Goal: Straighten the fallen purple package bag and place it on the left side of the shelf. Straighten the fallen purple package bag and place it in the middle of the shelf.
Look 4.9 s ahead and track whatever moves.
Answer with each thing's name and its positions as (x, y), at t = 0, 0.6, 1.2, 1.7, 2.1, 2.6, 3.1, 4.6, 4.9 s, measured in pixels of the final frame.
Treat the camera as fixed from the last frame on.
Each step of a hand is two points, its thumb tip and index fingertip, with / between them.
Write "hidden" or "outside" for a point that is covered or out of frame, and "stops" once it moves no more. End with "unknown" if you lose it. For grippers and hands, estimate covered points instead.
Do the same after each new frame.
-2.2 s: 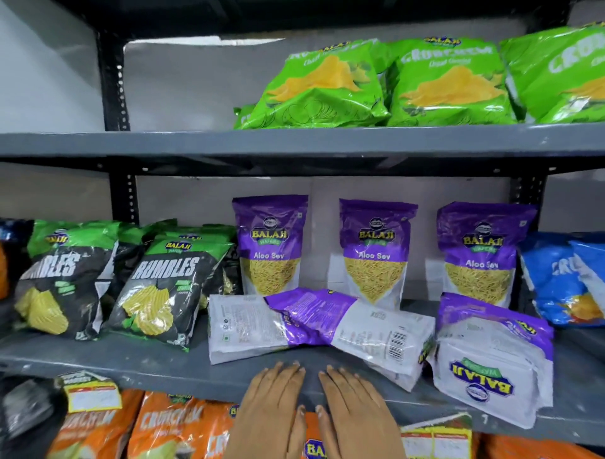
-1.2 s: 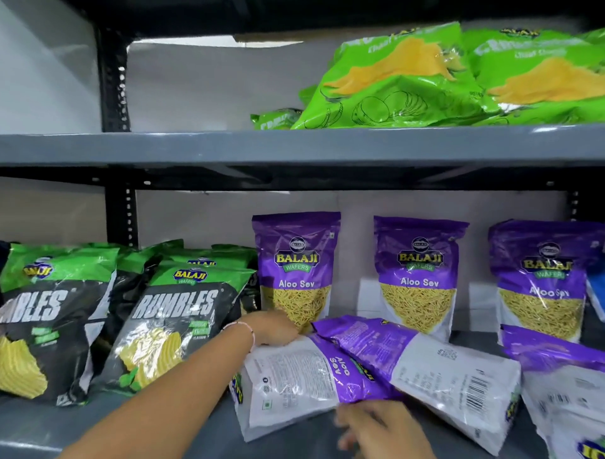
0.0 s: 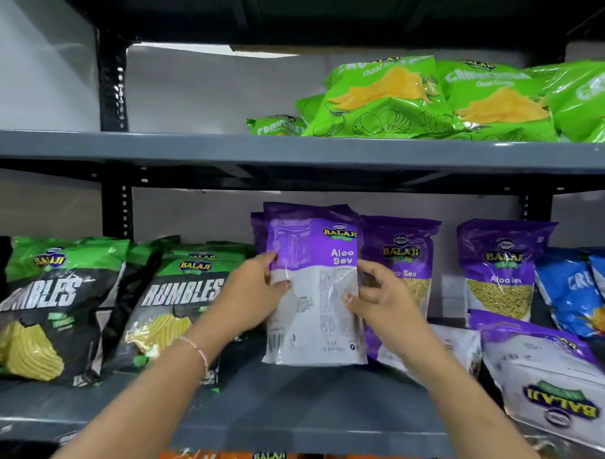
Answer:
purple Aloo Sev bag: (314, 284) (310, 304) (310, 300) (315, 303) (304, 299) (309, 300) (310, 309) (303, 314) (303, 314)
purple Aloo Sev bag: (437, 348) (437, 348) (437, 348) (437, 348) (437, 348) (437, 348) (437, 348) (439, 306) (443, 304)
left hand: (288, 285)/(278, 251) (269, 288)/(276, 291) (263, 258)/(269, 263) (335, 361)/(299, 332) (281, 320)/(283, 330) (293, 341)/(284, 331) (295, 360)/(280, 350) (396, 311)/(404, 306) (388, 283)/(395, 291)
right hand: (344, 304)/(345, 271) (349, 305)/(341, 303) (357, 268)/(349, 274) (364, 314)/(333, 317) (328, 345)/(346, 318) (320, 353)/(322, 328) (329, 373)/(326, 342) (477, 318)/(470, 305) (488, 294)/(479, 295)

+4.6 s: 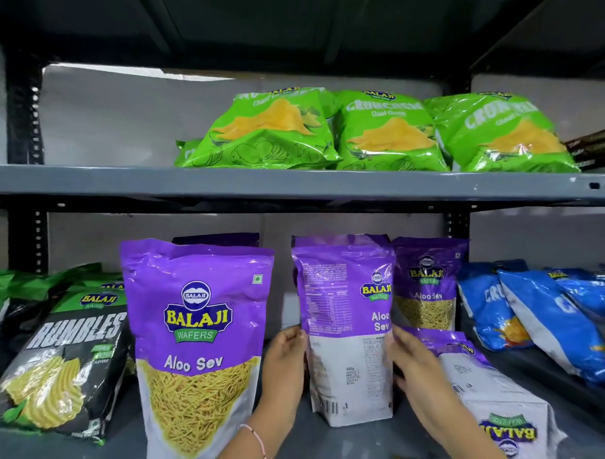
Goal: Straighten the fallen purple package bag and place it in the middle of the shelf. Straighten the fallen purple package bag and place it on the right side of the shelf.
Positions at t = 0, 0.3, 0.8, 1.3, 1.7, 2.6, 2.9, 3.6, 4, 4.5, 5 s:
purple Aloo Sev bag: (346, 329) (351, 326) (359, 331) (352, 322) (346, 318) (366, 349) (363, 332) (360, 341) stops
purple Aloo Sev bag: (482, 393) (482, 393) (482, 393) (482, 393) (482, 393) (482, 393) (482, 393) (456, 403) (435, 323) (432, 325) (437, 323)
left hand: (306, 336)/(312, 331) (298, 308)/(305, 315) (364, 377)/(336, 358) (318, 345)/(328, 348) (349, 348)/(326, 333) (367, 410)/(330, 370) (364, 395)/(327, 362) (480, 395)/(450, 394) (498, 399)/(462, 345) (423, 276)/(436, 294) (429, 288)/(423, 288)
right hand: (383, 339)/(380, 325) (396, 314)/(391, 314) (381, 359)/(382, 346) (351, 383)/(368, 340) (344, 369)/(359, 338) (376, 439)/(389, 385) (368, 418)/(385, 369) (506, 389)/(501, 412) (507, 378)/(515, 321) (519, 271)/(515, 281) (538, 271)/(513, 279)

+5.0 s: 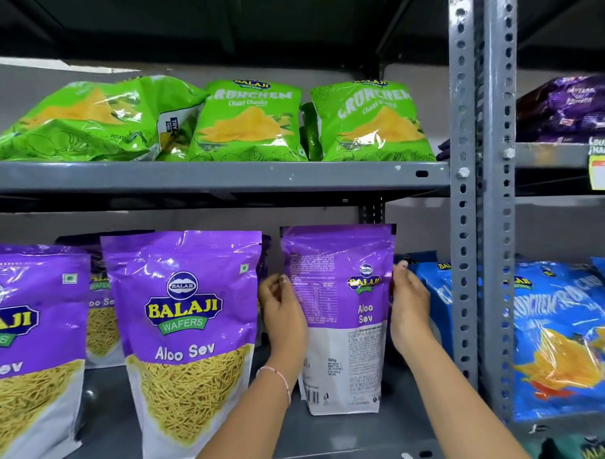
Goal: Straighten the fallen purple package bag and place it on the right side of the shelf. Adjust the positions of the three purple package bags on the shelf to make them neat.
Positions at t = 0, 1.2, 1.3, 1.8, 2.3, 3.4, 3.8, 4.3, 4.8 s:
purple Aloo Sev bag: (185, 343) (185, 343) (185, 343) (185, 343) (185, 343) (185, 343) (185, 343) (198, 340) (193, 339)
purple Aloo Sev bag: (340, 318) (337, 311) (339, 310) (337, 310) (339, 313) (342, 318) (374, 325) stops
left hand: (288, 284)/(286, 284) (313, 330)/(321, 341) (313, 327)/(321, 336) (343, 360)/(321, 341) (342, 377)/(316, 353) (350, 399)/(306, 366) (235, 397)/(160, 357) (184, 415)/(171, 373) (81, 427)/outside
right hand: (402, 264)/(380, 272) (344, 370)/(374, 319) (344, 372)/(360, 329) (345, 387)/(350, 345) (348, 409)/(356, 360) (356, 418)/(371, 361) (331, 430)/(345, 387) (198, 421)/(246, 352) (156, 442)/(176, 391)

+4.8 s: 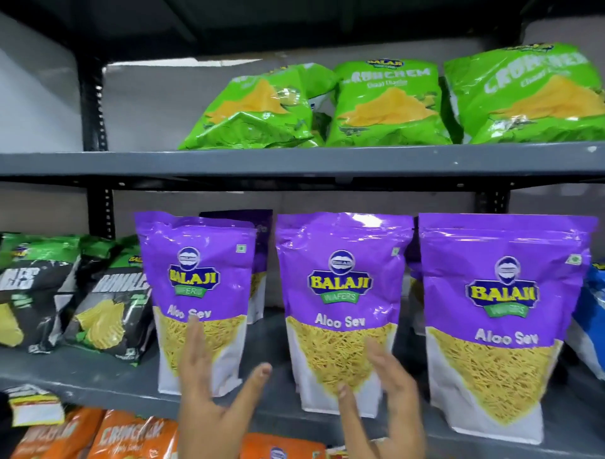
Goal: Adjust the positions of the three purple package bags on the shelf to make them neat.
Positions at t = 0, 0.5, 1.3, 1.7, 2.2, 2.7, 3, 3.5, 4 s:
purple Aloo Sev bag: (197, 303) (202, 301) (210, 301) (205, 302) stops
purple Aloo Sev bag: (501, 324) (501, 324) (501, 324) (501, 324) (501, 324) (476, 316) (484, 316) stops
left hand: (258, 368)/(192, 318) (203, 360)/(171, 329) (203, 359)/(177, 326) (212, 368)/(182, 326) (488, 396)/(431, 337) (483, 382)/(438, 332) (487, 410)/(429, 339) (338, 373)/(289, 330) (328, 372)/(303, 341)
right hand: (325, 393)/(348, 354) (204, 366)/(239, 310) (218, 366)/(250, 313) (263, 397)/(289, 343) (492, 400)/(536, 349) (496, 396)/(528, 348) (500, 394)/(545, 353) (345, 396)/(380, 340) (345, 388)/(374, 344)

